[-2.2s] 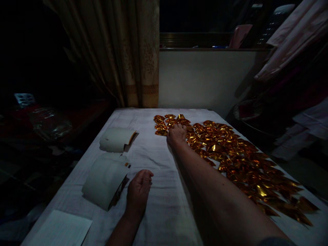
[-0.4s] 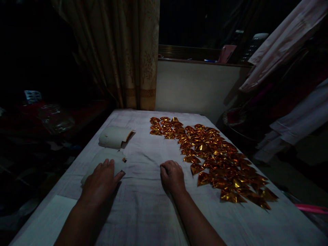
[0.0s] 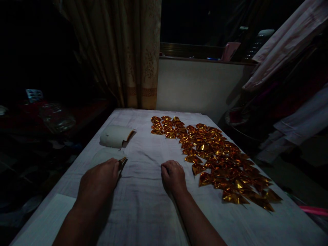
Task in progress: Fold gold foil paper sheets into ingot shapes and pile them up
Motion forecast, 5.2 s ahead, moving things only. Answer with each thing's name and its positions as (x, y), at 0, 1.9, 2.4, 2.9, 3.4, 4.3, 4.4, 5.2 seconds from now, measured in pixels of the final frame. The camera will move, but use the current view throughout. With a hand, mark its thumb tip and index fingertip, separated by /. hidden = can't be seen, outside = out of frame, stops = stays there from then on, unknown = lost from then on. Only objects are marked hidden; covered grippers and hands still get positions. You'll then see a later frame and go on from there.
gold foil paper sheet: (109, 156) (160, 165) (152, 191) (151, 190) (151, 189) (160, 177) (161, 176) (163, 173)
left hand: (118, 164)/(118, 172) (145, 164)/(144, 165) (145, 172)/(147, 170) (142, 181)/(142, 180) (150, 179)/(149, 180) (151, 173)/(148, 167) (152, 171)/(147, 170) (152, 167)/(148, 167)
right hand: (165, 167)/(161, 168) (170, 166)/(166, 168) (161, 200)/(157, 201) (157, 185)/(155, 187) (154, 180)/(153, 181) (165, 175)/(165, 177) (166, 173)/(166, 176) (167, 172)/(167, 174)

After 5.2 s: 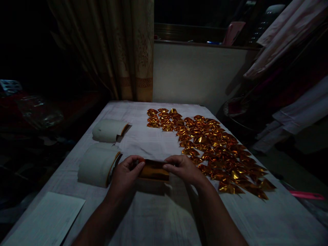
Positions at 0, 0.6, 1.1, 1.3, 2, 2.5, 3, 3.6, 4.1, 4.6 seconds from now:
left hand: (147, 162)/(143, 162) (148, 162)/(143, 161) (148, 163)/(143, 161) (146, 163)/(144, 163) (145, 172)/(152, 167) (148, 173)/(152, 168) stops
right hand: (162, 167)/(163, 169) (168, 167)/(163, 165) (166, 166)/(162, 165) (165, 165)/(163, 166) (167, 166)/(164, 166) (166, 165)/(163, 165) (156, 168)/(155, 169) (158, 178)/(159, 176) (166, 180)/(164, 176) (171, 177)/(165, 166)

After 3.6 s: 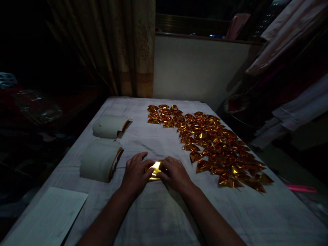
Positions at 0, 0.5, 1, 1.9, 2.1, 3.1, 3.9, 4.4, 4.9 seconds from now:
left hand: (150, 168)/(154, 163) (150, 168)/(154, 163) (150, 167)/(154, 163) (160, 175)/(155, 164) (157, 175)/(154, 163) (148, 171)/(153, 162) (152, 174)/(157, 171) (160, 185)/(167, 180) (155, 181)/(159, 179)
right hand: (159, 172)/(160, 171) (167, 175)/(165, 171) (172, 171)/(167, 161) (161, 190)/(161, 169) (161, 190)/(160, 169) (164, 185)/(166, 168) (162, 197)/(158, 175) (168, 190)/(166, 175) (175, 182)/(170, 175)

